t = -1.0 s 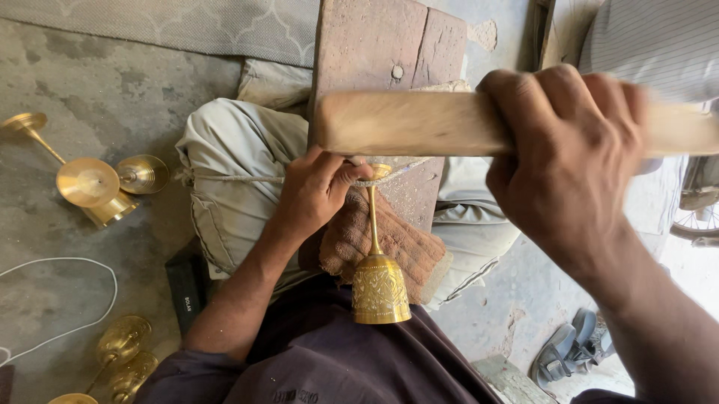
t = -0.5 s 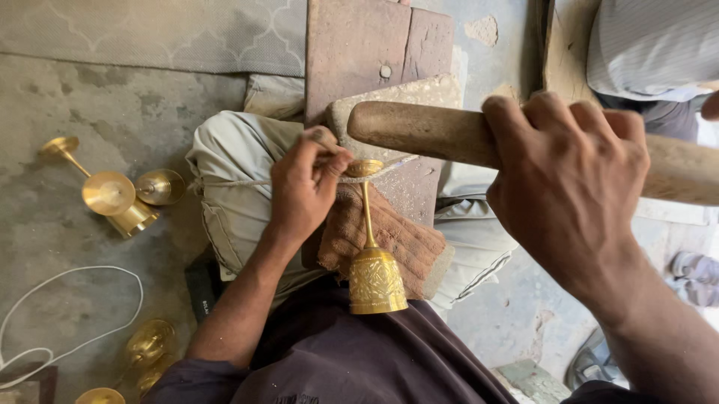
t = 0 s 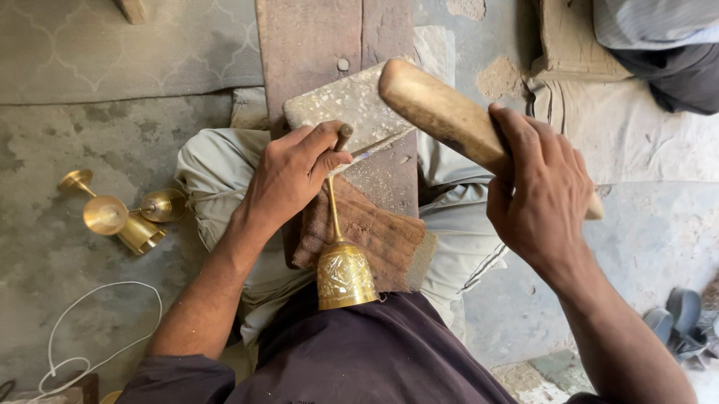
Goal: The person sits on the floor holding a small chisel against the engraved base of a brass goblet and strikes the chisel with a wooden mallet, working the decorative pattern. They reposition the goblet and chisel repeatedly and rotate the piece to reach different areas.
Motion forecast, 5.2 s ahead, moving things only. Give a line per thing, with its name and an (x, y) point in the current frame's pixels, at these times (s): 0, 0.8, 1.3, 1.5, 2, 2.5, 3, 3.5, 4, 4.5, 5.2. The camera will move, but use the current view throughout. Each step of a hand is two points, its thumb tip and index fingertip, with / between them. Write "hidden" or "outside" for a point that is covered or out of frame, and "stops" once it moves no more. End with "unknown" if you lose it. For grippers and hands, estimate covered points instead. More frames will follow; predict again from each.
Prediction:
wooden mallet stick: (485, 137) (459, 112) (468, 146) (467, 151) (488, 150) (430, 82) (452, 60) (457, 107) (475, 110) (456, 92) (407, 77)
small metal chisel: (340, 141) (340, 135) (341, 136) (343, 133) (356, 134) (323, 137) (325, 136) (331, 136) (330, 130) (322, 132) (310, 136)
left hand: (351, 158)/(337, 131) (351, 153)/(340, 123) (348, 152)/(341, 121) (349, 152)/(339, 126) (341, 141)/(354, 124) (335, 151)/(321, 126) (338, 152)/(322, 131) (339, 155)/(331, 129) (337, 143)/(327, 124) (325, 149)/(306, 142) (325, 151)/(308, 132)
right hand: (507, 168)/(501, 108) (475, 158)/(486, 96) (479, 157)/(474, 103) (479, 165)/(469, 113) (494, 152)/(486, 117) (452, 117)/(449, 90) (460, 104)/(448, 73) (471, 116)/(462, 85) (482, 122)/(474, 84) (421, 81)/(403, 54) (442, 91)/(429, 77)

